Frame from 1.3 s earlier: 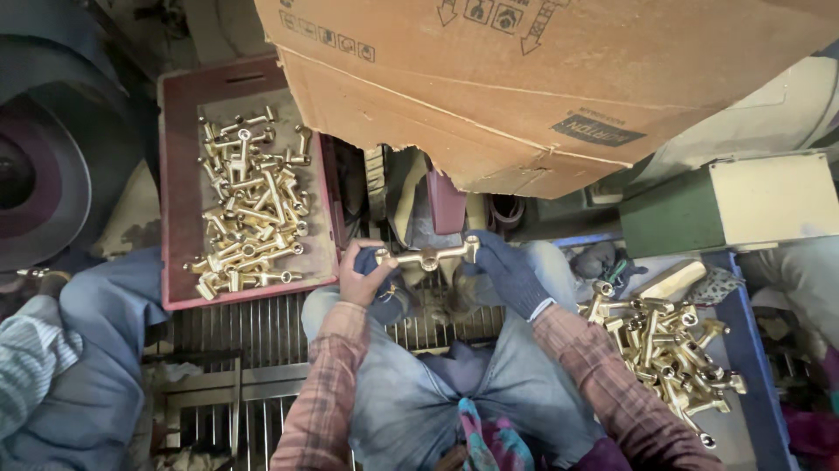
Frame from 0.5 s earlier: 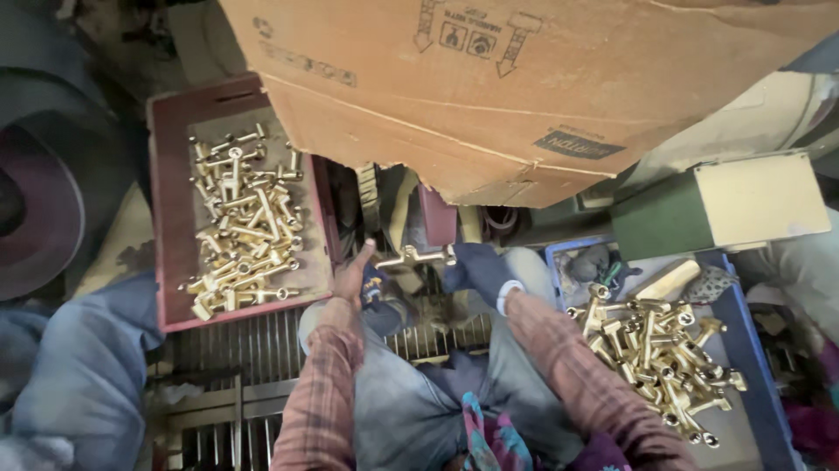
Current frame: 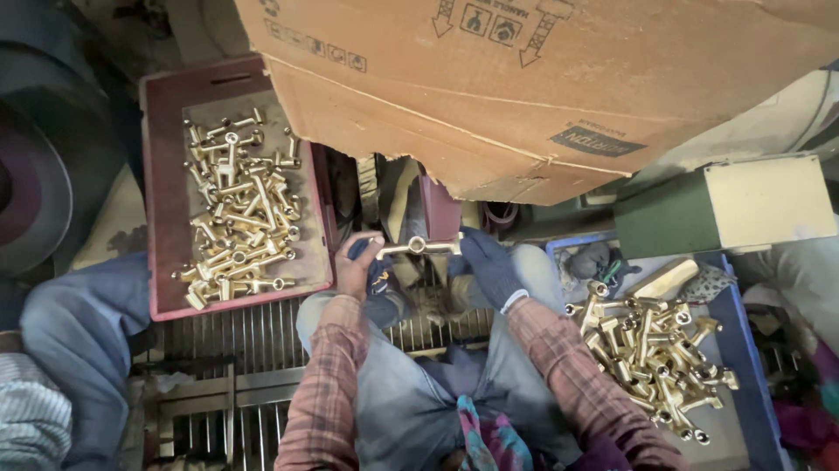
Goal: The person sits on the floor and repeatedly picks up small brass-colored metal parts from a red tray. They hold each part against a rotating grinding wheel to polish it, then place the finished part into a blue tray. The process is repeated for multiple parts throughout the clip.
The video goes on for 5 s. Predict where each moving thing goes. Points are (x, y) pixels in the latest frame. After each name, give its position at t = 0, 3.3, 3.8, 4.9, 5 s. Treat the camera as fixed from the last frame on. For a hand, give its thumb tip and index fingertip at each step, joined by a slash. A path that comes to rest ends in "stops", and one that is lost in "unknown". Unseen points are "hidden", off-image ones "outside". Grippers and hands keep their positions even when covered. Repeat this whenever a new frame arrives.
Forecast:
brass T-shaped fitting: (417, 246) (466, 301) (446, 294) (462, 268) (462, 269)
dark blue cloth pad: (371, 262) hidden (394, 312) (429, 293) (430, 292)
left hand: (381, 244)/(379, 238) (414, 285)/(409, 281) (384, 283)/(393, 278) (411, 261)/(418, 263) (413, 261)/(420, 265)
right hand: (465, 242)/(456, 233) (509, 310)/(518, 286) (481, 293)/(479, 274) (485, 257)/(487, 266) (485, 255)/(488, 266)

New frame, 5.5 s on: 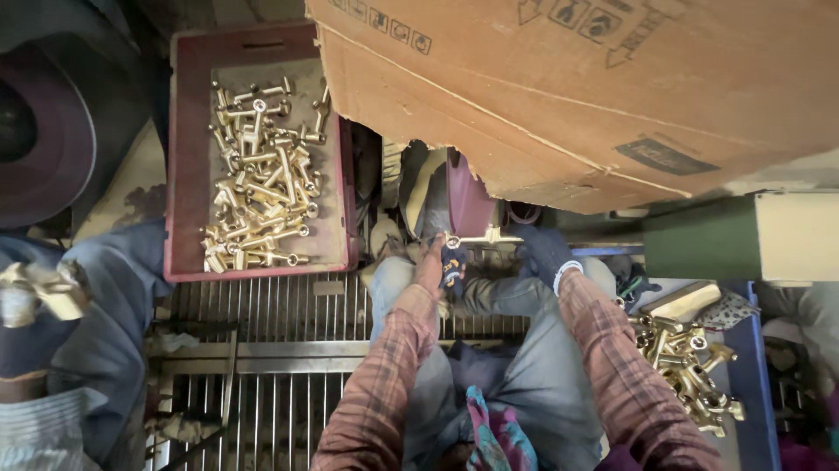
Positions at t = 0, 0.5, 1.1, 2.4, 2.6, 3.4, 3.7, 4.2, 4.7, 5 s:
brass T-shaped fitting: (492, 238) (500, 251) (492, 228) (448, 242) (447, 240) (456, 250) (448, 236) (438, 251) hidden hidden
dark blue cloth pad: (451, 266) (442, 263) (450, 249) (396, 251) (396, 250) (397, 254) (396, 247) (388, 269) (323, 242) (373, 306)
left hand: (442, 235)/(450, 240) (436, 239)/(441, 238) (436, 218)/(451, 230) (414, 234)/(409, 230) (410, 229)/(408, 233) (418, 252)/(410, 230) (412, 232)/(410, 223) (397, 243)/(397, 247) (344, 234)/(314, 227) (391, 309)/(362, 291)
right hand: (521, 249)/(507, 234) (532, 254)/(540, 234) (515, 218)/(519, 235) (496, 236)/(493, 230) (495, 239)/(487, 241) (510, 255)/(500, 236) (500, 235)/(490, 230) (492, 236)/(486, 273) (640, 328)/(630, 316) (631, 374)/(630, 362)

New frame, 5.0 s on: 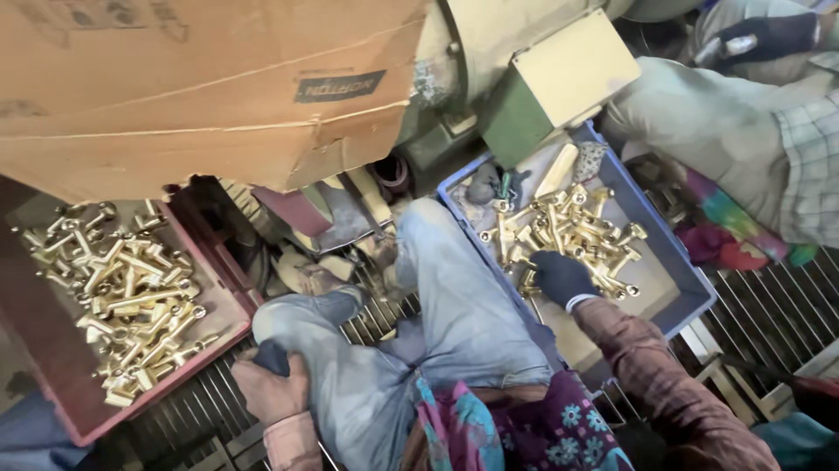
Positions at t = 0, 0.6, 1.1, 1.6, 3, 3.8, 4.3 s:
brass T-shaped fitting: hidden (548, 279) (437, 259) (363, 258) (350, 240) (362, 237) (355, 240)
dark blue cloth pad: (271, 357) (288, 346) (346, 293) (321, 296) (336, 276) (350, 279) (320, 278)
left hand: (289, 349)/(254, 350) (300, 333)/(275, 326) (330, 283)/(333, 272) (305, 275)/(314, 268) (306, 257)/(319, 257) (323, 260)/(339, 261) (297, 261)/(306, 256)
right hand: (534, 269)/(529, 260) (549, 286)/(552, 266) (463, 248)/(461, 240) (385, 242)/(381, 228) (355, 219)/(363, 223) (363, 216)/(382, 229) (378, 234)/(377, 209)

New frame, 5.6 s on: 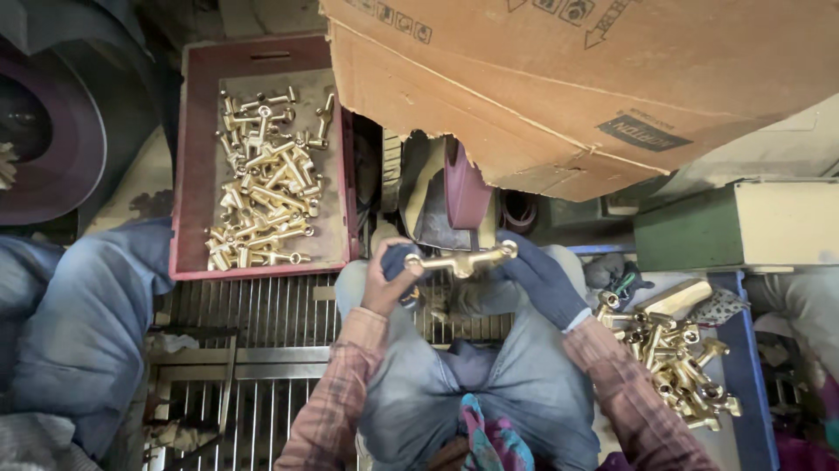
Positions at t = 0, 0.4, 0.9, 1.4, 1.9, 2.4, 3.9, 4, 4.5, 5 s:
brass T-shaped fitting: (461, 262) (445, 240) (437, 239) (435, 236) (433, 230) (432, 234) (438, 235) (439, 238) (477, 244) (481, 235)
dark blue cloth pad: (399, 264) (389, 244) (387, 245) (386, 244) (390, 250) (386, 253) (391, 256) (389, 256) (422, 260) (436, 253)
left hand: (417, 265)/(408, 245) (403, 234)/(397, 224) (393, 222)/(394, 224) (395, 222)/(394, 223) (398, 217)/(396, 229) (392, 212)/(395, 229) (399, 232)/(401, 235) (397, 236)/(400, 239) (418, 226)/(423, 233) (423, 219)/(437, 229)
right hand: (511, 263)/(503, 241) (487, 241)/(489, 222) (481, 239)/(479, 227) (481, 232)/(480, 224) (483, 220)/(475, 233) (477, 225)/(470, 237) (480, 225)/(472, 233) (486, 226)/(478, 240) (508, 240)/(507, 235) (507, 232)/(511, 219)

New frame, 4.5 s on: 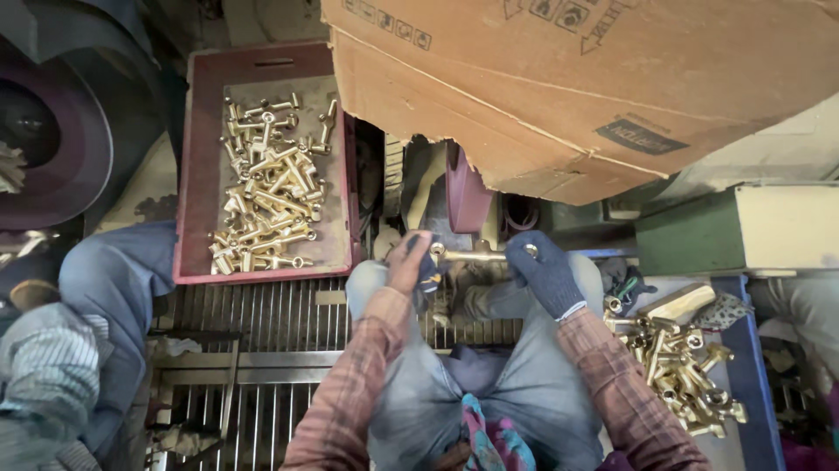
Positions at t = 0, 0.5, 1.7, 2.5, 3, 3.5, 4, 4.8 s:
brass T-shaped fitting: (482, 255) (486, 245) (484, 242) (493, 252) (483, 242) (483, 268) (451, 244) (443, 241)
dark blue cloth pad: (427, 270) (441, 262) (448, 264) (439, 263) (445, 262) (426, 279) (395, 250) (395, 252)
left hand: (424, 236)/(429, 243) (429, 229)/(443, 239) (437, 234)/(452, 241) (431, 237)/(435, 239) (434, 228)/(448, 240) (439, 269)/(431, 255) (420, 250)/(405, 233) (405, 229)/(400, 237)
right hand: (514, 251)/(513, 247) (513, 243)/(517, 231) (510, 226)/(515, 240) (522, 257)/(525, 238) (513, 234)/(510, 241) (532, 263)/(518, 255) (496, 246)/(493, 230) (490, 230)/(490, 228)

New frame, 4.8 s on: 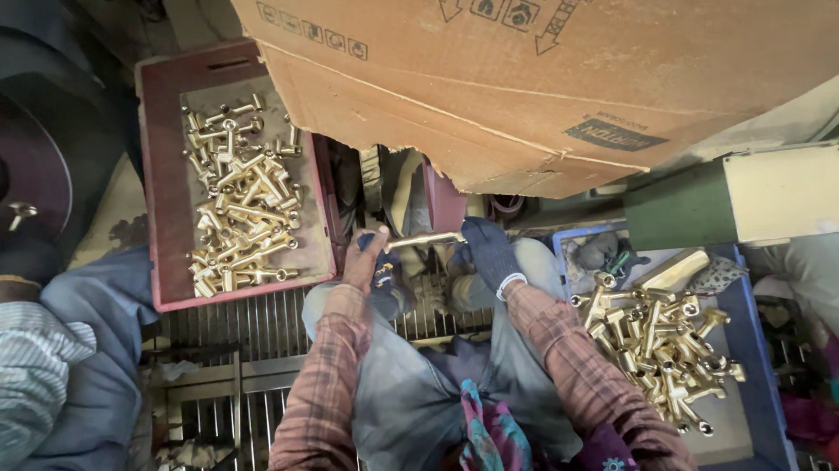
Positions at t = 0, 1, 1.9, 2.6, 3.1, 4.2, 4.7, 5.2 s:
brass T-shaped fitting: (423, 239) (427, 250) (429, 260) (462, 308) (488, 281) (458, 240) (467, 242) (474, 238)
dark blue cloth pad: (376, 255) (370, 265) (377, 293) (367, 324) (416, 288) (429, 263) (436, 269) (422, 256)
left hand: (384, 231)/(381, 239) (391, 259)/(378, 244) (391, 283)/(390, 267) (378, 319)/(363, 307) (420, 264)/(426, 259) (413, 231)/(418, 236) (421, 238)/(429, 246) (413, 231)/(416, 232)
right hand: (470, 224)/(470, 222) (480, 252)/(471, 230) (466, 234)/(460, 252) (477, 341)/(474, 318) (519, 289)/(517, 260) (482, 227)/(488, 238) (491, 227)/(497, 242) (501, 240)/(507, 220)

